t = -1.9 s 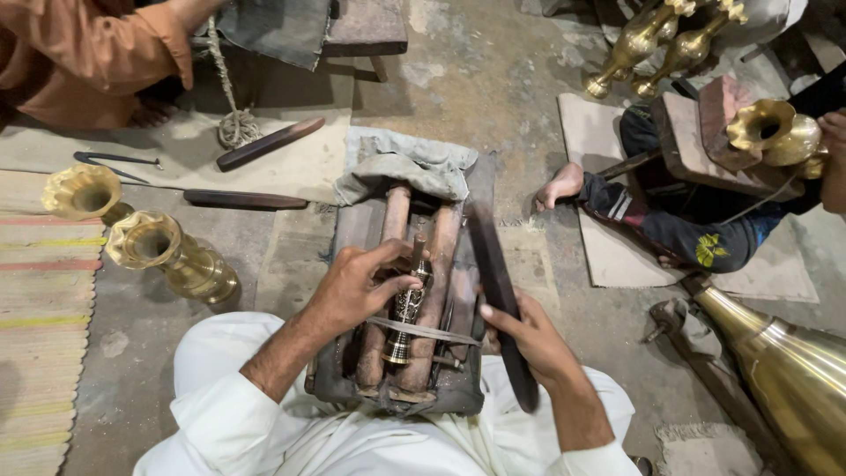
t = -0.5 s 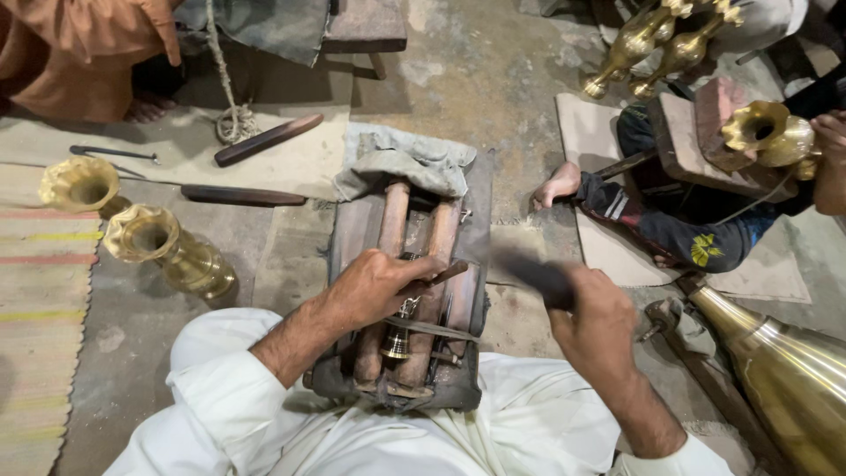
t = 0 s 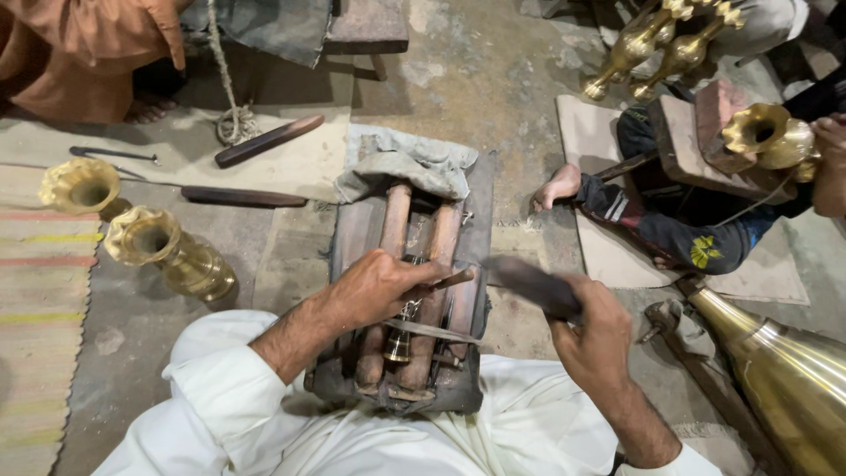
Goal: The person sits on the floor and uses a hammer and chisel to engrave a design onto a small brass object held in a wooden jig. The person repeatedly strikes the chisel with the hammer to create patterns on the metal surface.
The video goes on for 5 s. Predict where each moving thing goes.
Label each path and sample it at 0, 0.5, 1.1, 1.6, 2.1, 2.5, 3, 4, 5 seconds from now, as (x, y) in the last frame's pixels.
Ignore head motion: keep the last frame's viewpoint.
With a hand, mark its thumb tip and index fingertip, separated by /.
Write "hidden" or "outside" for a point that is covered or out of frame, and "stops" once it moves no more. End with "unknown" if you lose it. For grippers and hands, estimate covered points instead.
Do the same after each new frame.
dark wooden striking stick: (549, 292) (566, 298) (569, 306) (514, 306) (517, 236) (524, 219) (539, 225) (538, 217) (430, 248)
small metal chisel: (440, 283) (443, 284) (443, 288) (409, 251) (407, 267) (410, 265) (405, 271) (417, 266) (345, 250)
left hand: (422, 295)/(448, 272) (424, 294)/(449, 273) (405, 298)/(446, 278) (416, 277)/(411, 252) (409, 281)/(404, 256) (410, 282)/(403, 255) (415, 280)/(406, 262) (412, 285)/(413, 255) (366, 278)/(355, 252)
right hand: (555, 307)/(564, 274) (557, 318)/(560, 286) (564, 329)/(562, 293) (499, 335)/(506, 320) (517, 251)/(520, 221) (544, 230)/(526, 209) (544, 238)/(531, 211) (552, 231)/(543, 197) (409, 277)/(427, 261)

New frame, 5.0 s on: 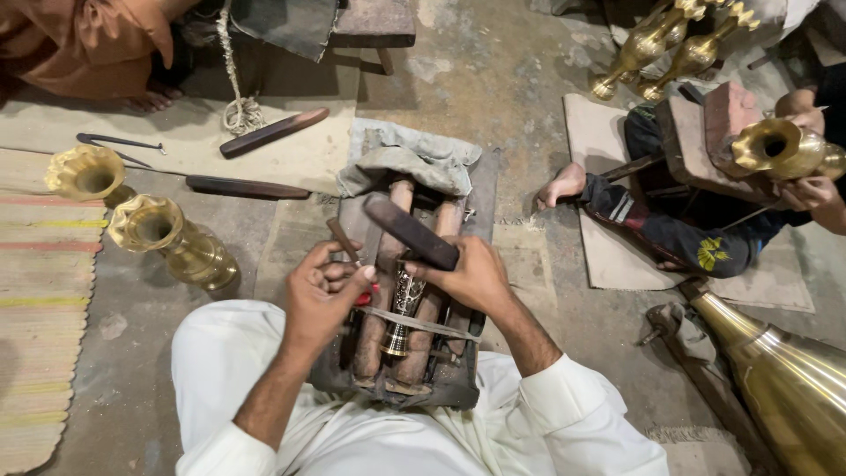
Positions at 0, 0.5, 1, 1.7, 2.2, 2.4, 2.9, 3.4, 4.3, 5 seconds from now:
dark wooden striking stick: (430, 245) (481, 252) (526, 275) (563, 247) (536, 259) (556, 262) (563, 241) (560, 268) (569, 275) (547, 280)
small metal chisel: (346, 245) (373, 258) (434, 257) (403, 247) (435, 258) (430, 260) (438, 259) (433, 263) (441, 262) (452, 262)
left hand: (366, 272)/(356, 247) (392, 272)/(393, 242) (425, 275)/(436, 246) (412, 259)/(406, 244) (428, 277)/(437, 250) (428, 275)/(438, 250) (428, 274)/(440, 251) (427, 277)/(438, 252) (422, 276)/(443, 252) (434, 276)/(455, 250)
right hand: (409, 273)/(427, 257) (454, 275)/(466, 263) (518, 296)/(530, 272) (561, 264)/(556, 225) (544, 278)/(545, 243) (558, 274)/(554, 242) (564, 269)/(556, 238) (564, 278)/(557, 246) (572, 289)/(571, 257) (535, 293)/(551, 274)

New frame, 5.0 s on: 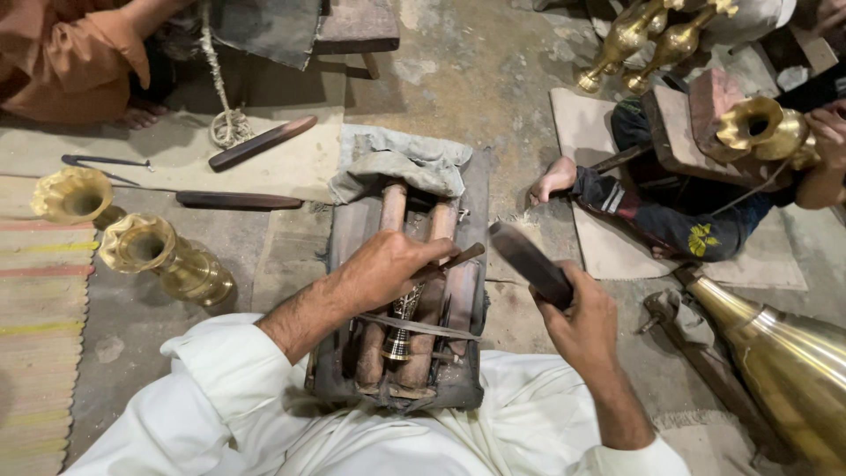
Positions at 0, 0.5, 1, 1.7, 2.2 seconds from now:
dark wooden striking stick: (545, 275) (567, 263) (550, 281) (559, 282) (563, 287)
right hand: (533, 288)/(548, 269) (557, 289)/(560, 261) (552, 288)/(562, 268) (556, 294)/(569, 275) (564, 301)/(560, 269)

